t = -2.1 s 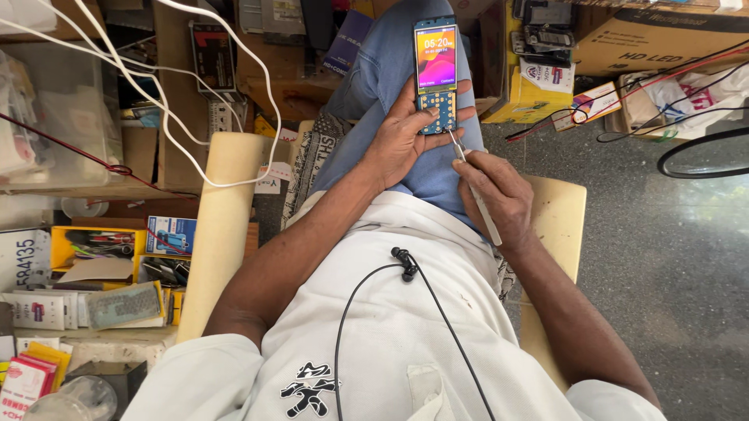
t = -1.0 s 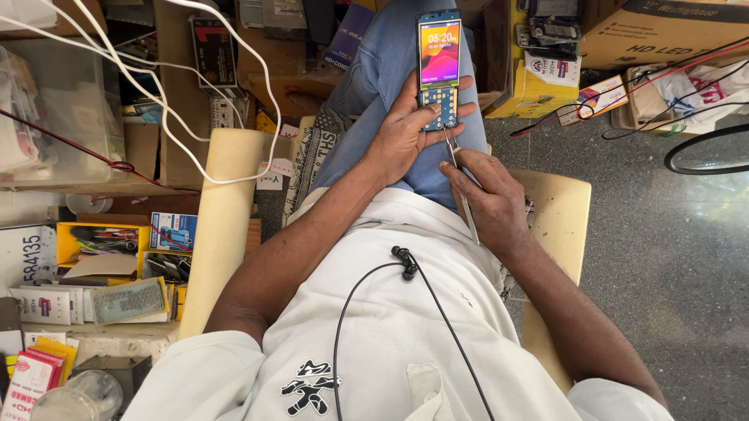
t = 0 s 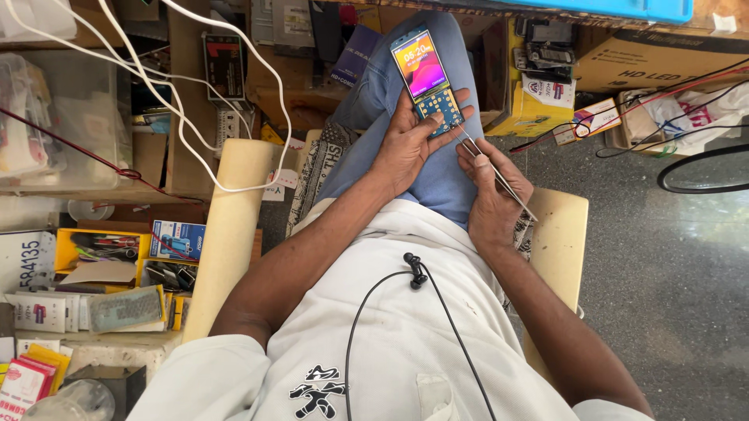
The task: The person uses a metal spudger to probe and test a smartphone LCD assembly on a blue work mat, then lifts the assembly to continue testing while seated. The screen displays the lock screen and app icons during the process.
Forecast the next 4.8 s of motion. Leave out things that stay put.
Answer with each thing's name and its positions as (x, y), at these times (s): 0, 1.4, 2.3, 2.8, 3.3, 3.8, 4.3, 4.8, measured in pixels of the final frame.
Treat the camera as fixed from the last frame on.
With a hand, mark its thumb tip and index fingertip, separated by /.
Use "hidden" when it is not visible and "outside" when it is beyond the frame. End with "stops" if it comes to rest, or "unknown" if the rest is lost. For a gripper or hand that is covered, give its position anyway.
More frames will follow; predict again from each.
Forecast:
left hand: (438, 114)/(431, 76) (440, 127)/(428, 72) (439, 128)/(429, 72) (439, 129)/(428, 69) (441, 129)/(428, 69) (444, 125)/(427, 71) stops

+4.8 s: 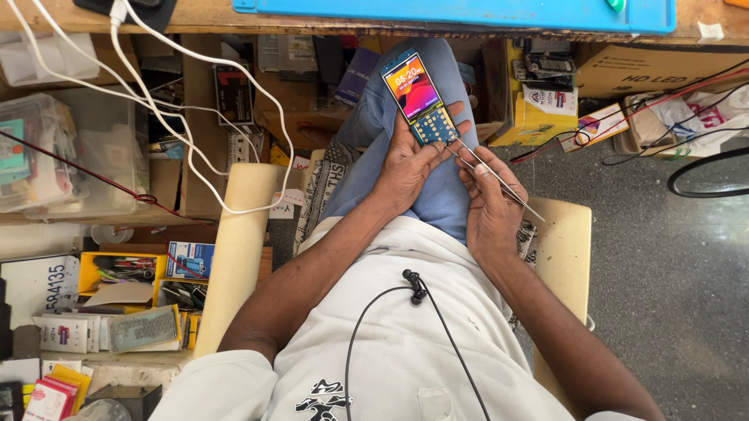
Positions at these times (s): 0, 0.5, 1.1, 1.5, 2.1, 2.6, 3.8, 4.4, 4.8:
keypad phone with exposed blue circuit board: (419, 99) (417, 99) (423, 94) (423, 98) (420, 96) (420, 94) (438, 108) (441, 109) (462, 111)
long metal tweezers: (497, 180) (497, 179) (502, 179) (504, 180) (500, 180) (502, 175) (516, 187) (520, 188) (551, 198)
left hand: (440, 142)/(419, 87) (441, 141)/(418, 89) (445, 136)/(425, 83) (446, 140)/(429, 89) (437, 150)/(418, 85) (440, 141)/(426, 84) (404, 111)/(456, 119) (418, 116)/(457, 111) (449, 139)/(463, 106)
right hand: (481, 167)/(478, 149) (481, 168)/(478, 149) (484, 164)/(482, 145) (485, 166)/(483, 148) (482, 166)/(480, 148) (483, 161)/(482, 142) (488, 172)/(496, 150) (496, 174)/(503, 153) (526, 179)/(539, 154)

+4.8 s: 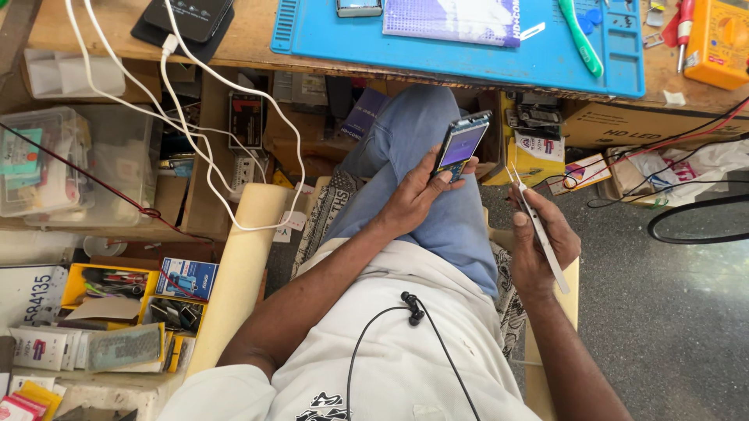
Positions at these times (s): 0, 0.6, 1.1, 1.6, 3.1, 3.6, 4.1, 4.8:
keypad phone with exposed blue circuit board: (460, 149) (457, 148) (439, 148) (465, 141) (437, 155) (446, 159) (450, 164) (443, 150)
long metal tweezers: (540, 230) (531, 228) (493, 233) (544, 218) (510, 227) (499, 229) (497, 226) (512, 224)
left hand: (448, 173)/(461, 144) (449, 171)/(460, 139) (425, 154)/(446, 136) (438, 177)/(455, 124) (438, 181)/(450, 145) (445, 186)/(454, 148) (446, 195)/(454, 150) (439, 182)/(450, 144)
right hand: (517, 212)/(528, 190) (509, 209)/(524, 188) (472, 218)/(488, 195) (522, 201)/(532, 181) (478, 210)/(483, 193) (469, 214)/(476, 195) (468, 210)/(472, 195) (492, 210)/(497, 189)

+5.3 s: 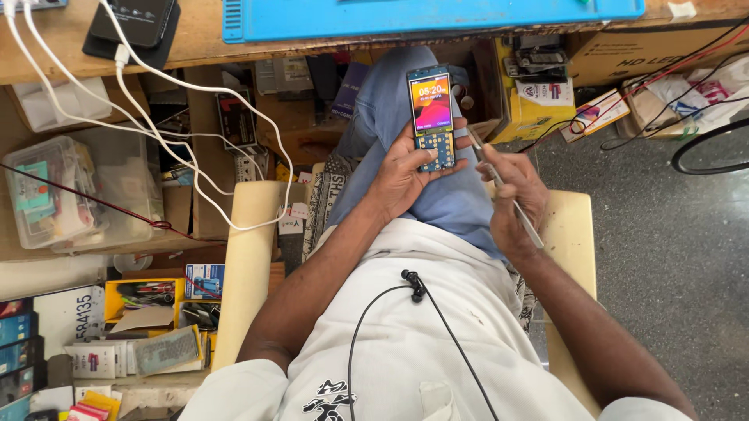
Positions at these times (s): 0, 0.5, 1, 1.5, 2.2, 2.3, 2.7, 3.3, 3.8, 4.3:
long metal tweezers: (506, 189) (474, 197) (473, 195) (471, 198) (470, 200) (470, 201) (477, 199) (471, 197) (472, 197) (474, 203)
right hand: (498, 183)/(487, 150) (453, 183)/(456, 162) (453, 183)/(454, 161) (452, 184)/(452, 160) (452, 187)/(452, 163) (452, 188)/(452, 165) (456, 186)/(464, 159) (448, 184)/(454, 162) stops

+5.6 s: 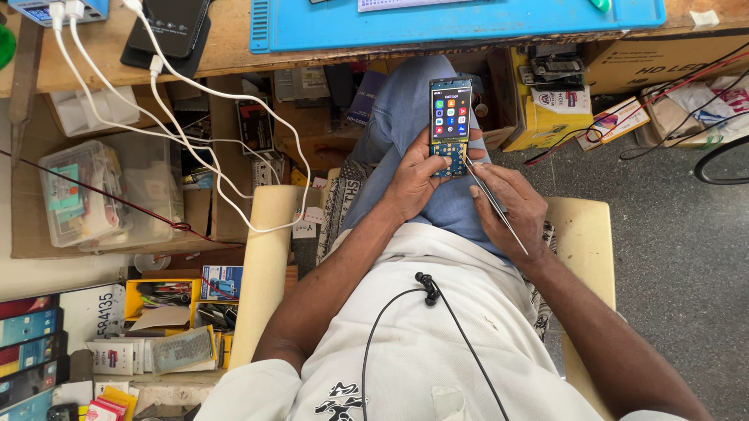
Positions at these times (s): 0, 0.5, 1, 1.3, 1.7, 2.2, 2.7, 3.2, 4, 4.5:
keypad phone with exposed blue circuit board: (449, 129) (449, 128) (448, 127) (447, 126) (448, 125) (442, 126) (406, 133) (432, 147) (430, 148) (439, 166)
long metal tweezers: (494, 205) (495, 205) (495, 204) (493, 205) (492, 204) (503, 204) (514, 196) (475, 139) (492, 138) (492, 156)
black phone battery: hidden hidden hidden hidden hidden hidden (408, 142) (432, 164) (436, 171) (438, 182)
left hand: (445, 165)/(461, 119) (445, 164)/(460, 118) (443, 162)/(458, 117) (443, 161)/(458, 116) (443, 161)/(458, 115) (437, 147)/(451, 118) (409, 127)/(431, 138) (415, 128)/(449, 156) (412, 125)/(456, 147) (419, 139)/(459, 172)
right hand: (472, 189)/(477, 165) (474, 188)/(477, 166) (473, 187)/(475, 165) (472, 188)/(475, 166) (471, 188)/(474, 166) (483, 184)/(486, 163) (492, 180)/(494, 152) (452, 144)/(454, 133) (458, 165)/(471, 134) (451, 163)/(467, 148)

